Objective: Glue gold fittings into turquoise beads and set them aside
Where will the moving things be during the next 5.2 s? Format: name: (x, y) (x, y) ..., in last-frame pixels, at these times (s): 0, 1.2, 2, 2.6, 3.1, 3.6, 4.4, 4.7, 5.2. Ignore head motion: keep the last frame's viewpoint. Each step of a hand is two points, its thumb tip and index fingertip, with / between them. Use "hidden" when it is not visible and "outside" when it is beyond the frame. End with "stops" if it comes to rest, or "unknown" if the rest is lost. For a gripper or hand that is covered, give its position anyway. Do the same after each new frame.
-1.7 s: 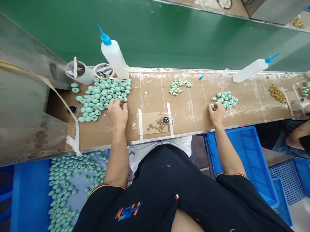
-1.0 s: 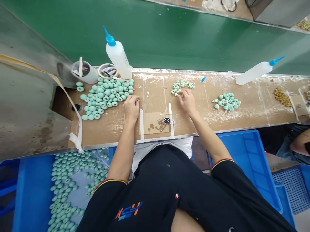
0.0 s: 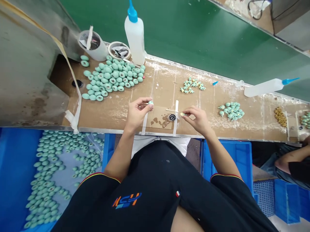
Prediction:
turquoise bead: (151, 103) (152, 108) (170, 114) (169, 117) (170, 118) (171, 124) (212, 114) (221, 114) (220, 113)
small gold and turquoise fitting: (182, 114) (175, 117) (176, 113) (173, 116) (173, 119) (174, 124) hidden hidden hidden
left hand: (155, 104)/(152, 100) (156, 111)/(154, 106) (174, 119)/(173, 111) (173, 121)/(173, 112) (173, 123)/(173, 115) (175, 127)/(174, 124) (145, 109)/(143, 107) (124, 99)/(122, 96) (126, 92)/(126, 88)
right hand: (181, 115)/(181, 115) (175, 117)/(172, 117) (177, 115)/(174, 114) (172, 119)/(172, 117) (173, 121)/(172, 121) (171, 125)/(173, 129) (210, 114)/(212, 113) (218, 115)/(221, 114) (212, 111)/(218, 107)

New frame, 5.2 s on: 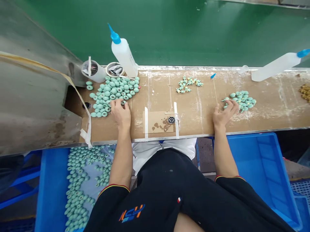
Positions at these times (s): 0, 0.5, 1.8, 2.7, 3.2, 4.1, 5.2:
turquoise bead: (123, 103) (140, 117) (152, 128) (152, 129) (158, 130) (168, 142) (177, 146)
small gold and turquoise fitting: hidden (184, 91) (179, 117) (172, 120) (172, 126) (170, 140) (180, 147)
left hand: (126, 104)/(126, 100) (142, 116)/(138, 114) (155, 131)/(152, 125) (155, 132)/(154, 126) (162, 135)/(160, 127) (170, 146)/(171, 141) (180, 150)/(175, 143)
right hand: (216, 105)/(222, 100) (183, 93)/(182, 91) (180, 118)/(179, 118) (172, 122)/(170, 124) (172, 127)/(171, 127) (169, 142)/(168, 143) (175, 150)/(173, 144)

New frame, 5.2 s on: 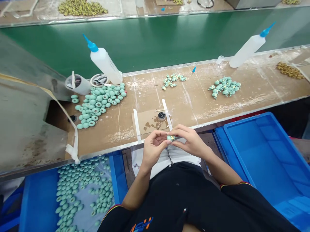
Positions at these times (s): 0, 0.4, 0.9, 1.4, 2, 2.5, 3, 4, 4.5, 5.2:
turquoise bead: (170, 138) (205, 106) (226, 98) hidden hidden hidden hidden hidden hidden hidden
small gold and turquoise fitting: (173, 138) (208, 108) hidden hidden hidden hidden hidden hidden hidden hidden
turquoise bead: hidden hidden hidden (80, 134) (117, 130) (138, 125) (145, 127) (149, 132) (149, 132) (149, 129)
small gold and turquoise fitting: hidden hidden hidden hidden (165, 90) (167, 97) (175, 100) (165, 116) (164, 117) (162, 114)
left hand: (173, 140)/(168, 135) (144, 125)/(142, 124) (92, 129)/(85, 126) (85, 127)/(86, 126) (115, 129)/(117, 126) (138, 127)/(139, 123) (146, 128)/(147, 124) (151, 133)/(152, 130) (152, 134)/(151, 128) (152, 132)/(151, 125)
right hand: (169, 142)/(165, 137) (202, 107)/(203, 105) (220, 97)/(230, 94) (206, 94)/(209, 87) (167, 92)/(163, 92) (167, 98)/(167, 99) (173, 101)/(174, 101) (165, 116)/(164, 118) (164, 117)/(164, 119) (162, 115)/(161, 115)

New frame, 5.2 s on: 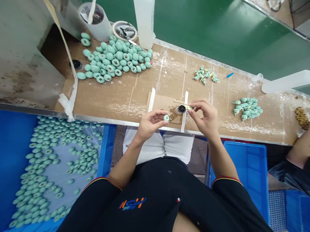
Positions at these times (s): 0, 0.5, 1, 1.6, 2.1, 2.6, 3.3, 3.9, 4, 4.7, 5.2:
turquoise bead: (166, 118) (176, 122) (176, 125) (180, 126) (181, 125) (213, 115) hidden hidden hidden hidden hidden
small gold and turquoise fitting: (188, 108) (181, 121) (180, 125) (182, 126) (184, 126) hidden hidden hidden hidden hidden hidden
turquoise bead: hidden hidden hidden hidden hidden hidden hidden (78, 78) (77, 79) (151, 110) (156, 108)
small gold and turquoise fitting: hidden hidden hidden hidden hidden hidden hidden hidden hidden (201, 87) (200, 94)
left hand: (170, 123)/(168, 114) (180, 127)/(179, 118) (181, 129)/(181, 123) (188, 131)/(181, 128) (188, 133)/(182, 124) (170, 117)/(166, 116) (93, 92)/(88, 84) (83, 81)/(81, 74) (84, 83)/(81, 75) (152, 110)/(149, 105) (159, 109)/(156, 105)
right hand: (188, 109)/(187, 109) (180, 123)/(178, 120) (178, 126)/(178, 128) (181, 126)/(181, 130) (182, 129)/(180, 124) (210, 116)/(211, 114) (236, 100)/(232, 98) (212, 102)/(211, 97) (211, 100)/(211, 95) (201, 88)/(199, 89) (199, 93)/(201, 90)

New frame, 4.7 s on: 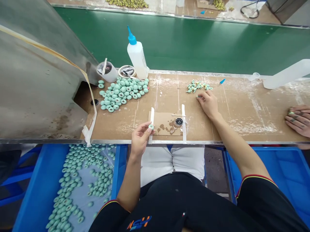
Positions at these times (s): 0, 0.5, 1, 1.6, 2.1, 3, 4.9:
turquoise bead: (151, 127) (156, 125) (156, 125) (154, 128) (151, 129) (166, 137) (246, 106)
small gold and turquoise fitting: (197, 97) (198, 103) (200, 106) (178, 123) (174, 124) (169, 136) (249, 108)
left hand: (151, 127)/(150, 123) (157, 126)/(156, 121) (158, 126)/(157, 123) (159, 127)/(158, 123) (159, 130)/(159, 124) (172, 139)/(173, 132) (106, 116)/(106, 112)
right hand: (198, 98)/(196, 99) (197, 103)/(198, 100) (199, 107)/(199, 108) (182, 122)/(180, 124) (180, 122)/(178, 124) (172, 137)/(172, 137) (241, 111)/(247, 107)

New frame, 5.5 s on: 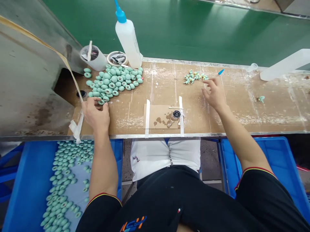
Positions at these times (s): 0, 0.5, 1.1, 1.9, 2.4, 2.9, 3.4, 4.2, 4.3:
turquoise bead: (101, 102) (117, 116) (144, 122) (154, 126) (154, 125) (155, 126) (165, 125) (171, 127) (170, 127)
small gold and turquoise fitting: hidden (187, 84) (197, 100) (189, 110) (179, 115) (176, 115) (180, 115) (174, 126) (174, 127)
left hand: (107, 106)/(103, 101) (122, 116)/(116, 114) (148, 124)/(144, 120) (157, 130)/(156, 123) (158, 128)/(158, 121) (159, 130)/(159, 123) (169, 130)/(166, 122) (174, 131)/(175, 123) (174, 131)/(175, 123)
right hand: (201, 89)/(202, 83) (188, 86)/(185, 85) (199, 102)/(195, 102) (189, 111)/(188, 112) (180, 115)/(176, 117) (176, 114)/(174, 119) (179, 116)/(178, 116) (175, 126)/(173, 126) (174, 127)/(172, 129)

